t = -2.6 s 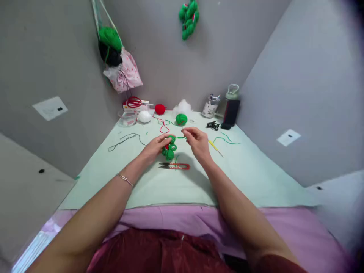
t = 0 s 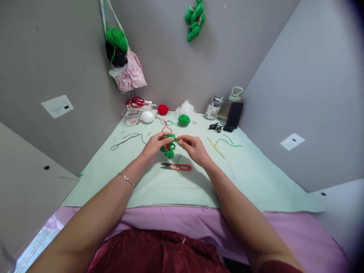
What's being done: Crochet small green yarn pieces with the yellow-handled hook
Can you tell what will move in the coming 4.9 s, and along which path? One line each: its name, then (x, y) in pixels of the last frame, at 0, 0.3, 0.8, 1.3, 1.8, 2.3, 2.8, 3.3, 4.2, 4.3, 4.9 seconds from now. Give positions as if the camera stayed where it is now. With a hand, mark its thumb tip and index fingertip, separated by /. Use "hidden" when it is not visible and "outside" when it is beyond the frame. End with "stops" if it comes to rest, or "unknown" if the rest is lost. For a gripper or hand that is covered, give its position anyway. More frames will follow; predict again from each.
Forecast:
green and red crocheted ornament: (169, 147) (171, 148) (171, 148) (171, 148) (171, 148) (170, 149) (168, 155) (169, 156) (170, 159) (170, 159) (171, 163)
left hand: (176, 138)/(174, 137) (177, 141)/(175, 139) (178, 142)/(176, 138) (178, 142)/(175, 139) (179, 144)/(175, 141) (177, 142)/(174, 141) (174, 149)/(173, 146) (174, 150)/(173, 147) (183, 149)/(176, 156) (183, 150)/(175, 156) (185, 154)/(180, 160)
right hand: (178, 143)/(176, 143) (177, 142)/(179, 144) (178, 143)/(177, 144) (178, 144)/(177, 144) (177, 145)/(176, 143) (177, 146)/(174, 146) (181, 144)/(176, 144) (175, 149)/(173, 150) (176, 145)/(179, 147) (177, 142)/(181, 144) (178, 138)/(182, 142)

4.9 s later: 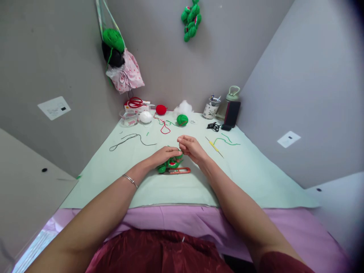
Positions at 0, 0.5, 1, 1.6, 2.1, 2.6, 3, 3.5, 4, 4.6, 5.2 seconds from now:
green and red crocheted ornament: (170, 163) (173, 162) (172, 164) (174, 160) (175, 161) (175, 161) (175, 161) (175, 161) (177, 155) (180, 156) (181, 156)
left hand: (184, 153)/(179, 159) (184, 154)/(179, 155) (183, 152)/(180, 152) (182, 148)/(180, 146) (180, 146)/(177, 148) (177, 144)/(174, 145) (177, 141)/(174, 143) (179, 144)/(176, 146) (175, 141)/(170, 144) (180, 146)/(178, 149) (181, 146)/(178, 149)

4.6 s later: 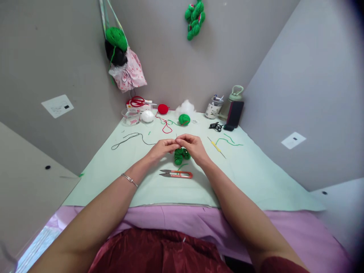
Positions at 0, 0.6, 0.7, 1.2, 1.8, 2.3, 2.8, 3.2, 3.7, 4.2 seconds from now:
green and red crocheted ornament: (181, 155) (182, 155) (181, 156) (179, 155) (178, 152) (175, 147) (174, 147) (175, 148) (176, 148) (173, 146)
red-handled thread snips: (177, 174) (177, 174) (177, 174) (177, 174) (177, 174) (173, 168) (179, 144) (179, 144) (179, 143) (177, 179)
left hand: (182, 146)/(179, 149) (182, 146)/(179, 148) (182, 145)/(178, 148) (178, 141)/(173, 143) (175, 138)/(170, 140) (169, 134)/(163, 135) (172, 134)/(167, 136) (175, 137)/(172, 137) (174, 137)/(170, 137) (169, 134)/(165, 135)
right hand: (176, 140)/(177, 141) (183, 133)/(183, 136) (184, 132)/(185, 135) (196, 129)/(198, 133) (184, 141)/(183, 144) (177, 169)/(175, 175) (177, 147)/(176, 146) (177, 147)/(178, 147) (178, 145)/(178, 149) (178, 145)/(176, 150)

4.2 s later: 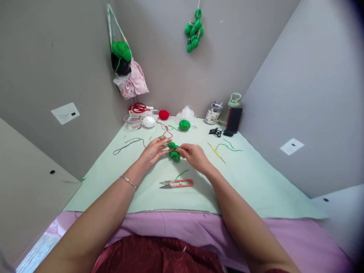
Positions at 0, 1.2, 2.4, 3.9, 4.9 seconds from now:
red-handled thread snips: (177, 184) (177, 184) (177, 184) (180, 150) (177, 179)
left hand: (170, 140)/(165, 140) (162, 133)/(161, 136) unknown
right hand: (179, 150)/(177, 155) (185, 139)/(185, 140) (177, 163)/(178, 163) (176, 150)/(177, 150) (172, 165)/(176, 170)

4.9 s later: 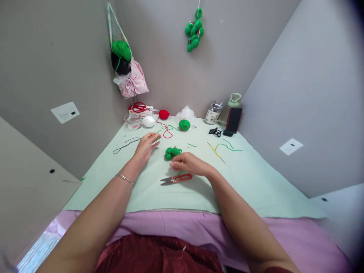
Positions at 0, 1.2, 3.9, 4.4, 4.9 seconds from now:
green and red crocheted ornament: (172, 153) (184, 145) (206, 11) hidden hidden
left hand: (160, 132)/(160, 134) (181, 157)/(183, 147) unknown
right hand: (172, 165)/(176, 169) (196, 133)/(198, 132) outside unknown

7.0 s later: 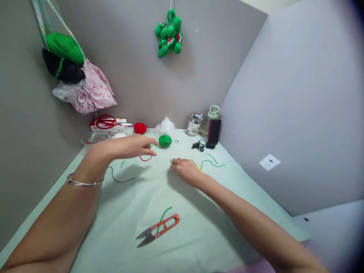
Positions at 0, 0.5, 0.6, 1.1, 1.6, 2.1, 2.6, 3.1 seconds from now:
thin metal yarn needle: (160, 156) (156, 149) (152, 147) (123, 134) (97, 81) (96, 90) (98, 92) (109, 116)
right hand: (176, 168)/(175, 172) (164, 153)/(160, 155) (160, 150)/(156, 153) (134, 138)/(136, 142) (106, 87)/(104, 89) (102, 94)/(101, 97) (105, 98)/(103, 99) (116, 123)/(114, 128)

